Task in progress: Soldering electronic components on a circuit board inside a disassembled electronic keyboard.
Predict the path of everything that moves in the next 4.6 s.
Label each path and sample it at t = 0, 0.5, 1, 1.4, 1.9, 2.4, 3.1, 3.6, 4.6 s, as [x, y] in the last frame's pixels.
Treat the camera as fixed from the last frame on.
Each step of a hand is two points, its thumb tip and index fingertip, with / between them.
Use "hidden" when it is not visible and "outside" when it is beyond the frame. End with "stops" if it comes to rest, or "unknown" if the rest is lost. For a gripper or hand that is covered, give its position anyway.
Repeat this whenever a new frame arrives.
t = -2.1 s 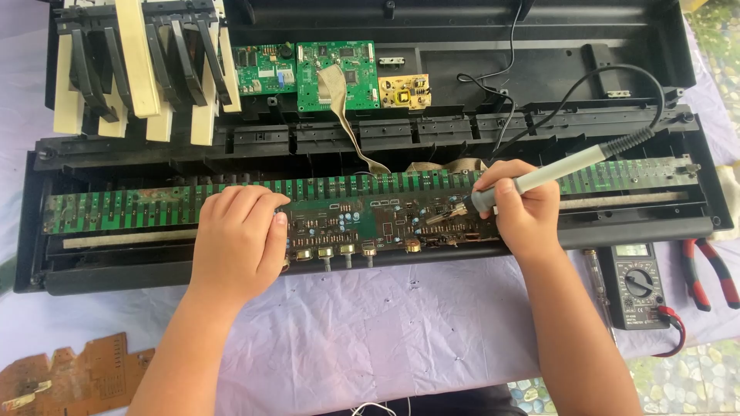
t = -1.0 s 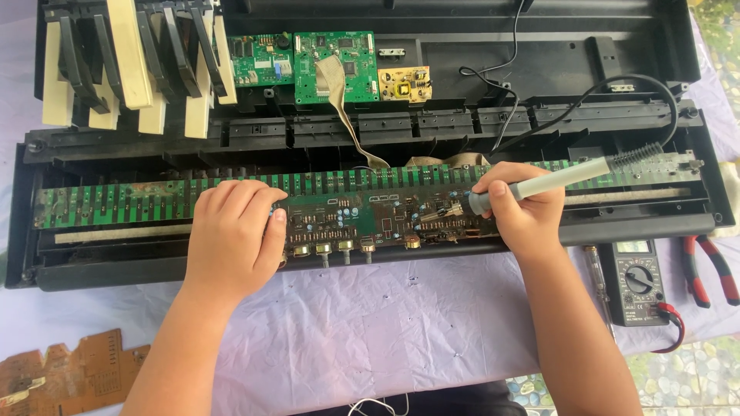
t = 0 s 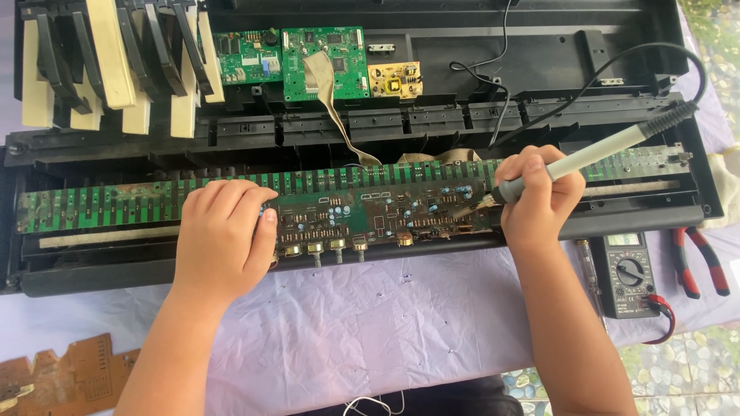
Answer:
grey soldering iron: [569, 164] [570, 158] [561, 149] [561, 147] [557, 162] [555, 164] [582, 158] [591, 151] [577, 158]
right hand: [533, 151]/[512, 181] [538, 147]/[518, 176] [536, 142]/[509, 170] [531, 145]/[505, 169] [518, 158]/[492, 182] [520, 154]/[496, 181] [542, 148]/[525, 175] [551, 145]/[537, 171] [536, 150]/[521, 176]

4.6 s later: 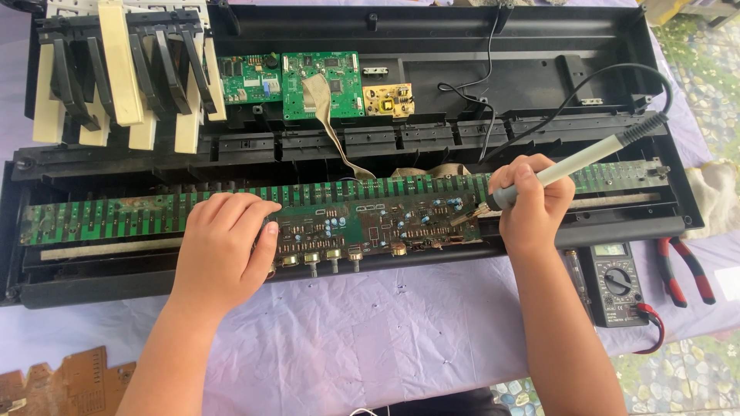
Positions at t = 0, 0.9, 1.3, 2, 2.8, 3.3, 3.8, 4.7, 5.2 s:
grey soldering iron: [557, 171] [552, 165] [554, 171] [561, 168] [550, 173] [548, 170] [541, 162] [544, 169] [548, 181]
right hand: [520, 163]/[507, 188] [518, 157]/[504, 186] [512, 166]/[501, 191] [530, 158]/[508, 188] [515, 164]/[498, 193] [517, 159]/[497, 190] [511, 157]/[491, 188] [512, 161]/[491, 190] [513, 172]/[492, 199]

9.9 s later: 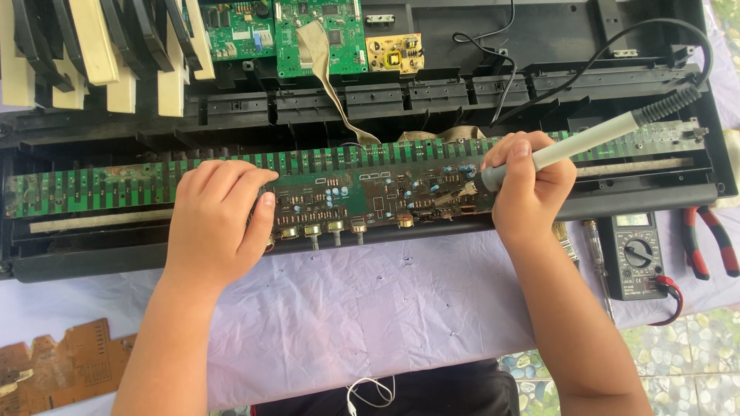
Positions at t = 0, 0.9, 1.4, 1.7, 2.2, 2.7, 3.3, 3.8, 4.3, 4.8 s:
grey soldering iron: [564, 148] [562, 152] [558, 159] [545, 149] [551, 131] [561, 128] [580, 127] [598, 131] [597, 126] [585, 129]
right hand: [522, 138]/[500, 167] [519, 140]/[497, 167] [512, 144]/[493, 171] [501, 138]/[483, 168] [511, 122]/[492, 160] [523, 119]/[502, 154] [537, 120]/[517, 156] [557, 123]/[542, 160] [550, 129]/[541, 160] [540, 126]/[531, 163]

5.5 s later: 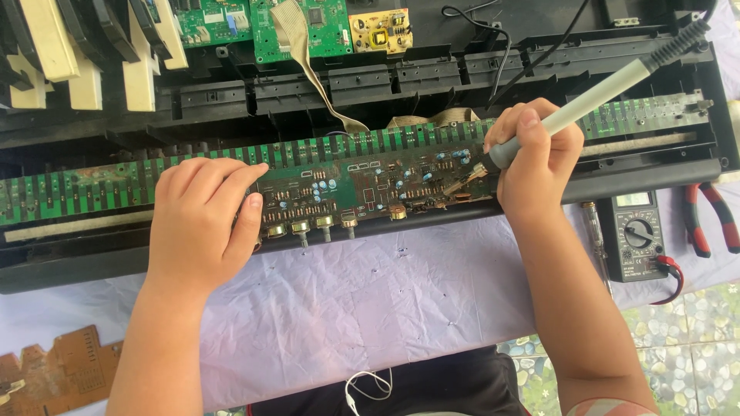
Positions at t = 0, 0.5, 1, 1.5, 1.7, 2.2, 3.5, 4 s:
grey soldering iron: [571, 112] [551, 123] [546, 125] [544, 162] [550, 182] [539, 197] [522, 209] [535, 199]
left hand: [250, 194]/[264, 171] [252, 198]/[263, 167] [259, 205]/[252, 158] [251, 198]/[255, 160] [251, 201]/[253, 155] [257, 199]/[255, 160] stops
right hand: [525, 112]/[509, 147] [510, 122]/[486, 150] [500, 127]/[477, 151] [487, 173]/[465, 173] [490, 187]/[472, 181] [485, 207]/[465, 187] [470, 213]/[459, 176] [484, 195]/[473, 170]

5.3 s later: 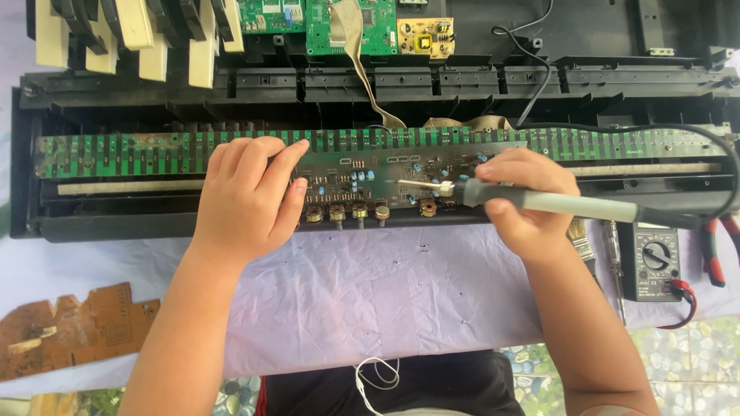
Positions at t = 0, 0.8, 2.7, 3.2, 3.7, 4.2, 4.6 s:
grey soldering iron: [548, 202] [499, 212] [523, 173] [517, 175] stops
left hand: [298, 180]/[304, 148] [302, 184]/[306, 151] [282, 393]/[294, 385] [263, 355]/[259, 342] [266, 365]/[262, 360] [246, 368]/[261, 377] [227, 373]/[223, 359]
right hand: [485, 202]/[478, 178] [446, 204]/[445, 187] [475, 159]/[464, 161] [473, 161]/[462, 163] [474, 161]/[466, 163] [476, 160]/[466, 162] [472, 159]/[460, 162]

